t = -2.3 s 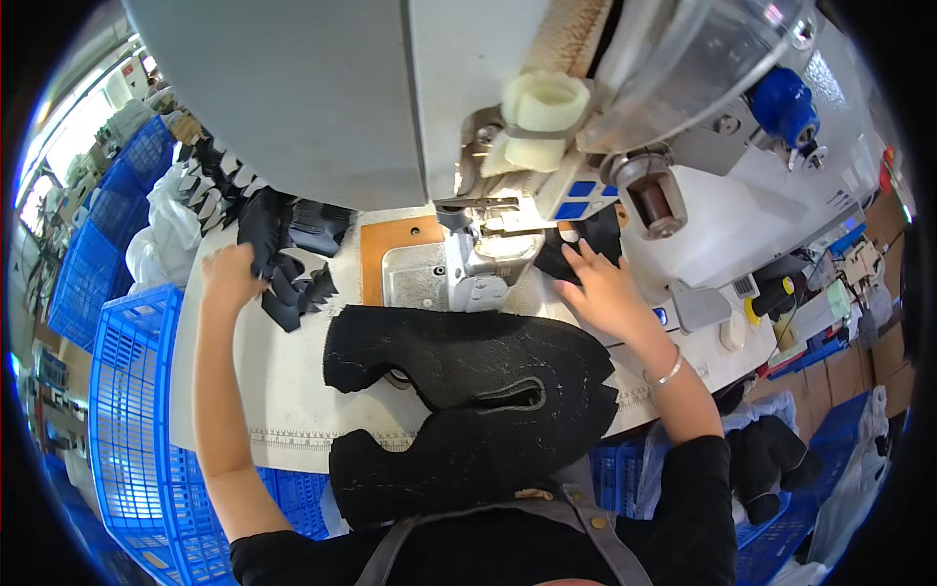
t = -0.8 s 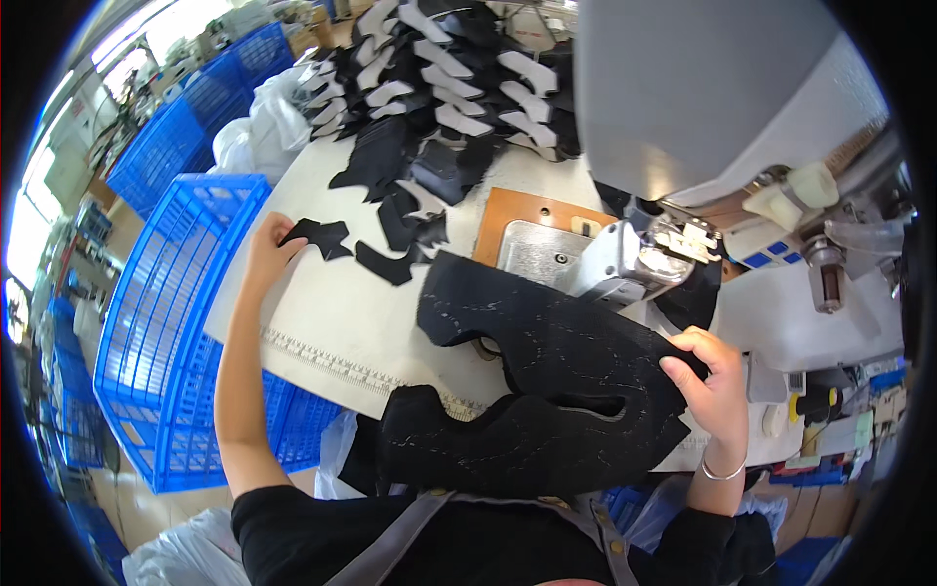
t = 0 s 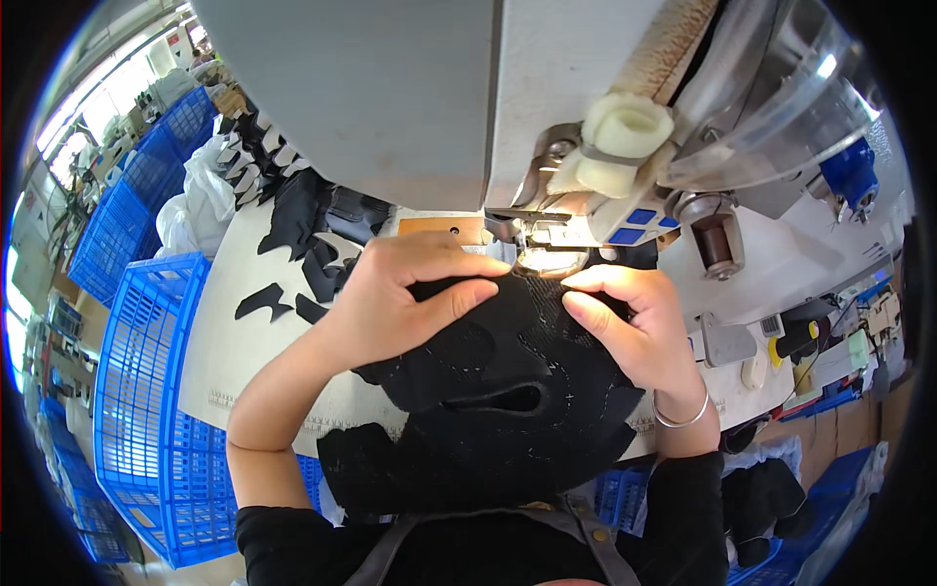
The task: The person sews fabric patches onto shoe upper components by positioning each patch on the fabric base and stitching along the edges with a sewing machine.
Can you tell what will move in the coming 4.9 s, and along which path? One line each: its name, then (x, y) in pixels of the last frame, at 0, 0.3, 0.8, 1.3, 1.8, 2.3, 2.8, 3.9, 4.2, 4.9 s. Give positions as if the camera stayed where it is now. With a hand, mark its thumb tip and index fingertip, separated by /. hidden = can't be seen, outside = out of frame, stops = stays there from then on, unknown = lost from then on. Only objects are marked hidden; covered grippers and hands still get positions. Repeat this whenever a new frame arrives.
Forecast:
black mesh shoe upper: (505, 366) (514, 359) (512, 355) (519, 354) (516, 339) (514, 305) (519, 343) (508, 336) (485, 322) (466, 281)
black forked patch: (476, 319) (506, 295) (499, 288) (499, 296) (500, 277) (490, 278) (479, 280) (475, 274) (470, 259) hidden
left hand: (484, 295)/(498, 269) (495, 261)/(490, 240) (487, 241)/(499, 198) (472, 320)/(499, 274) (449, 277)/(488, 252) (460, 303)/(489, 264) (478, 357)/(467, 249) (446, 345)/(441, 259) (420, 305)/(417, 245) (323, 264)/(348, 207)
right hand: (565, 304)/(562, 292) (571, 277)/(562, 269) (573, 267)/(558, 258) (597, 234)/(583, 237) (556, 288)/(573, 319) (541, 340)/(561, 282) (603, 286)/(581, 263) (588, 278)/(578, 257) (590, 270)/(567, 250) (548, 305)/(544, 289)

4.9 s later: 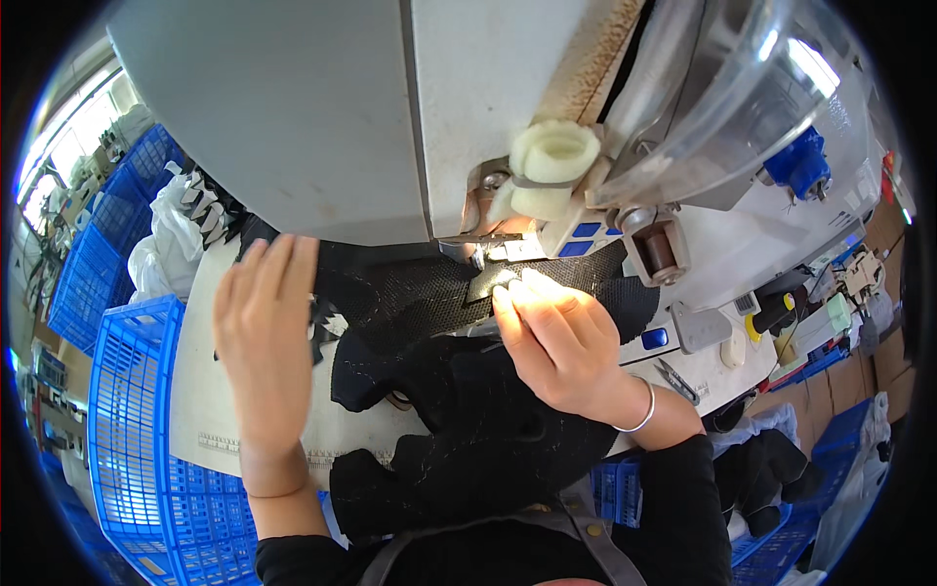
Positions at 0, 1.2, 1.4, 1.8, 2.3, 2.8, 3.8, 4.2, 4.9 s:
black mesh shoe upper: (432, 300) (526, 296) (512, 307) (515, 300) (492, 306) (453, 344) (450, 316) stops
black angled strip patch: (287, 352) (287, 352) (287, 352) (287, 352) (287, 352) (289, 347) (290, 342) (338, 309) (371, 276)
left hand: (288, 303)/(306, 244) (445, 316)/(470, 280) (459, 311)/(482, 277) (455, 315)/(476, 283) (453, 314)/(442, 286) (425, 319)/(440, 295) (289, 365)/(286, 352) (331, 339)/(338, 290) (359, 290)/(365, 258)
right hand: (514, 317)/(506, 302) (498, 383)/(468, 344) (552, 393)/(505, 369) (499, 368)/(509, 372) (533, 331)/(516, 310) (524, 333)/(526, 327) (599, 215)/(575, 220) (525, 344)/(516, 314) (593, 299)/(598, 266)

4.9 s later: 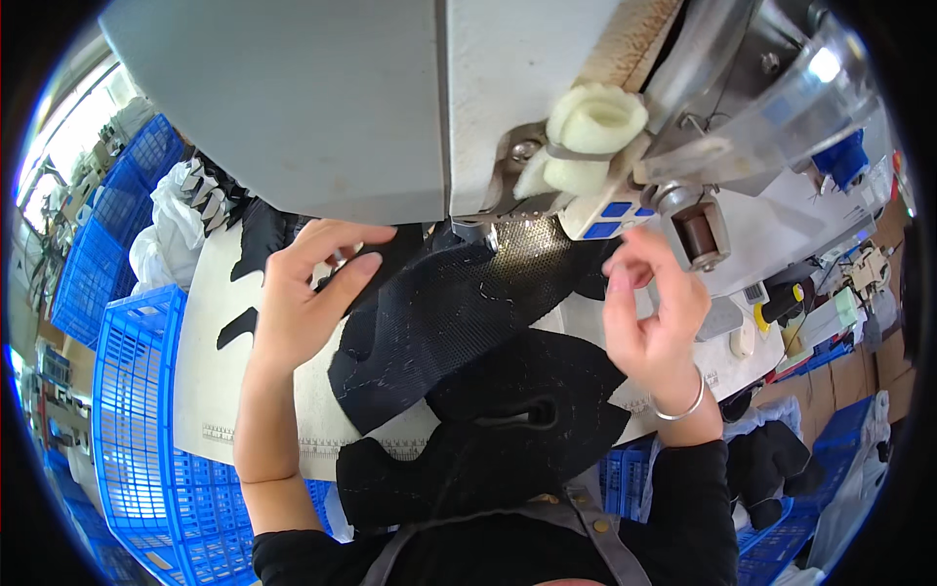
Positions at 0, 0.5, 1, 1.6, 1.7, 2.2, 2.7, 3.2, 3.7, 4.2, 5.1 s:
black mesh shoe upper: (461, 300) (461, 300) (508, 297) (497, 297) (494, 302) (457, 311) (472, 321) (482, 326) (440, 321) (452, 263) (507, 264)
black angled strip patch: (384, 256) (457, 327) (476, 341) (461, 358) (469, 356) (450, 352) (489, 353) (505, 340) (488, 317) (516, 274) hidden
left hand: (371, 271)/(377, 237) (437, 327)/(449, 311) (460, 326)/(483, 304) (477, 308)/(452, 239) (484, 301)/(451, 246) (486, 264)/(482, 262) (488, 271)/(493, 273) (498, 269)/(494, 262) (488, 265)/(472, 249) (471, 333)/(493, 286) (456, 261)/(472, 257)
right hand: (613, 285)/(620, 251) (589, 308)/(594, 321) (496, 361)/(492, 369) (514, 328)/(514, 368) (516, 329)/(518, 366) (507, 326)/(496, 374) (535, 308)/(536, 348) (538, 289)/(545, 333) (530, 273)/(529, 319) (513, 288)/(503, 321) (562, 303)/(542, 284)

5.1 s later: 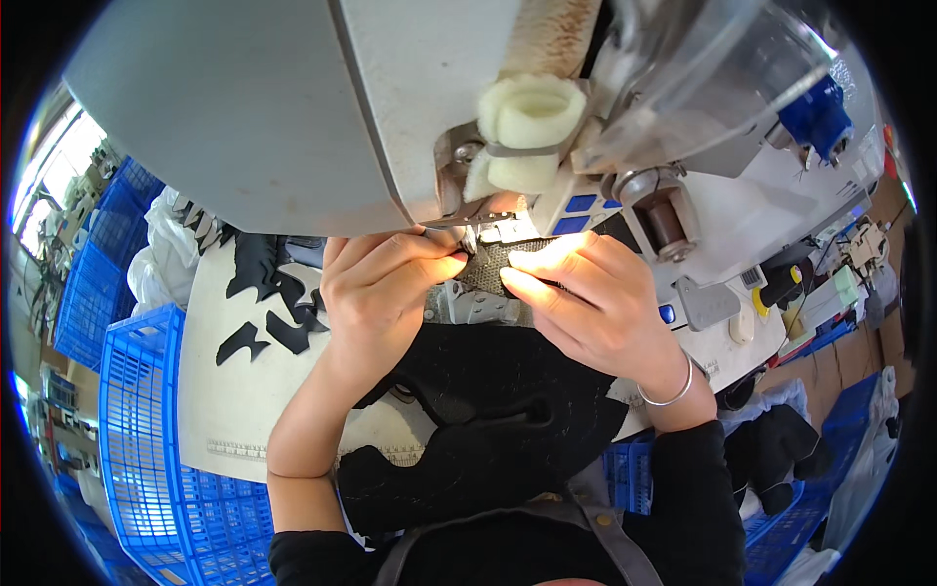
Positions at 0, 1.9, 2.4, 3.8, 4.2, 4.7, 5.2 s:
black mesh shoe upper: (490, 374) (490, 374) (472, 380) (484, 374) (487, 351) (499, 350) (483, 344)
black forked patch: (242, 341) hidden (249, 354) (462, 316) (461, 291) (472, 303) (458, 278)
left hand: (435, 267)/(450, 263) (305, 285)/(300, 274) (253, 368)/(246, 337) (447, 290)/(447, 264) (446, 249)/(437, 212) (426, 322)/(456, 282) (395, 283)/(430, 257)
right hand: (545, 301)/(522, 284) (546, 287)/(567, 261) (560, 396)/(541, 325) (527, 295)/(538, 292) (526, 252)/(531, 274) (526, 250)/(533, 275) (531, 287)/(544, 278)

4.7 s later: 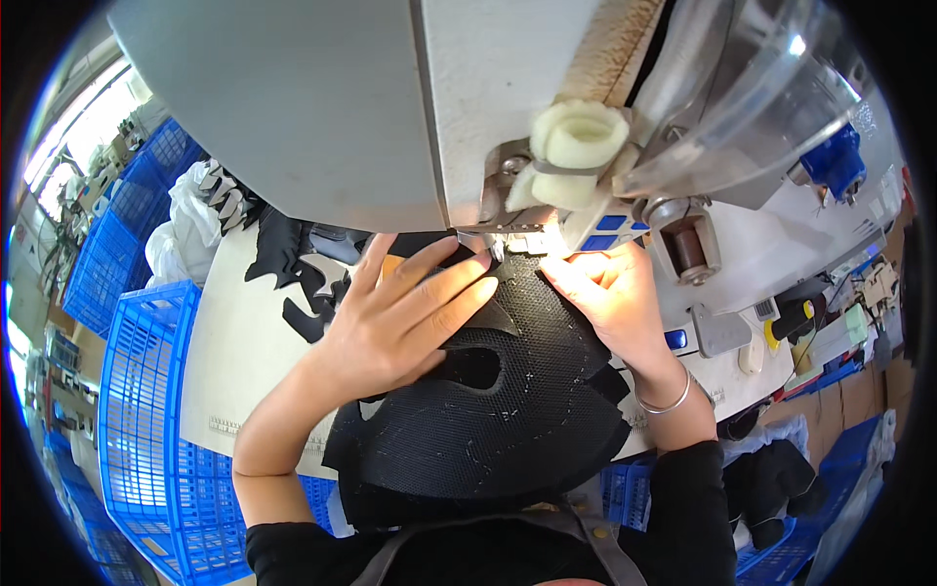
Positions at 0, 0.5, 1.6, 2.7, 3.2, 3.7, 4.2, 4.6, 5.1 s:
black mesh shoe upper: (512, 359) (500, 349) (491, 348) (506, 303) (536, 279) (547, 291) (538, 294) (504, 292) (453, 335)
black forked patch: (490, 311) (478, 285) (461, 295) hidden hidden hidden hidden hidden hidden
left hand: (444, 325)/(478, 288) (417, 283)/(454, 261) (442, 368)/(436, 280) (467, 335)/(484, 282) (441, 289)/(466, 269) (464, 294)/(478, 264) (465, 299)/(501, 267) (455, 298)/(466, 274) (435, 290)/(450, 276)
right hand: (548, 263)/(553, 289) (550, 300)/(563, 292) (581, 281)/(552, 269) (532, 312)/(530, 293) (486, 338)/(503, 314) (497, 370)/(477, 336) (516, 359)/(519, 356) (525, 340)/(513, 317) (546, 319)/(542, 307)

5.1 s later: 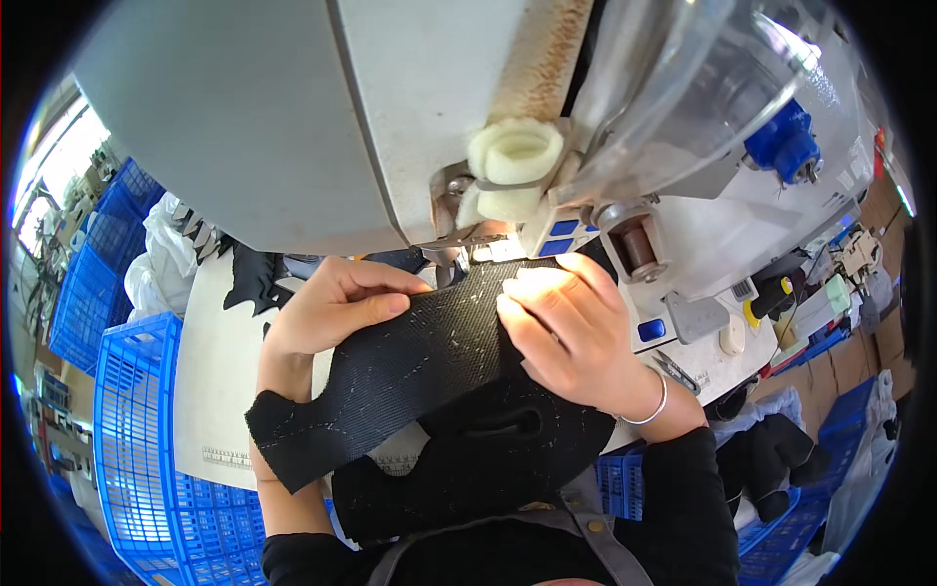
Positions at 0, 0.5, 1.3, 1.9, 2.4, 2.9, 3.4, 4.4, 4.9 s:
black mesh shoe upper: (432, 344) (423, 343) (481, 308) (488, 311) (472, 319) (431, 329) (428, 343) (439, 304) (449, 278)
black angled strip patch: (292, 341) (297, 339) (434, 376) (437, 370) (429, 387) (412, 379) (441, 374) (442, 313) (472, 288)
left hand: (408, 303)/(421, 287) (293, 361)/(305, 304) (444, 354)/(463, 335) (443, 357)/(460, 332) (453, 333)/(426, 267) (462, 296)/(448, 302) (455, 281)/(461, 294) (425, 315)/(406, 255) (439, 332)/(458, 294)
right hand: (519, 321)/(514, 311) (537, 310)/(512, 278) (472, 382)/(465, 359) (467, 382)/(464, 379) (492, 358)/(495, 386) (484, 354)/(475, 395) (502, 334)/(501, 365) (491, 301)/(489, 329) (470, 343)/(479, 359)

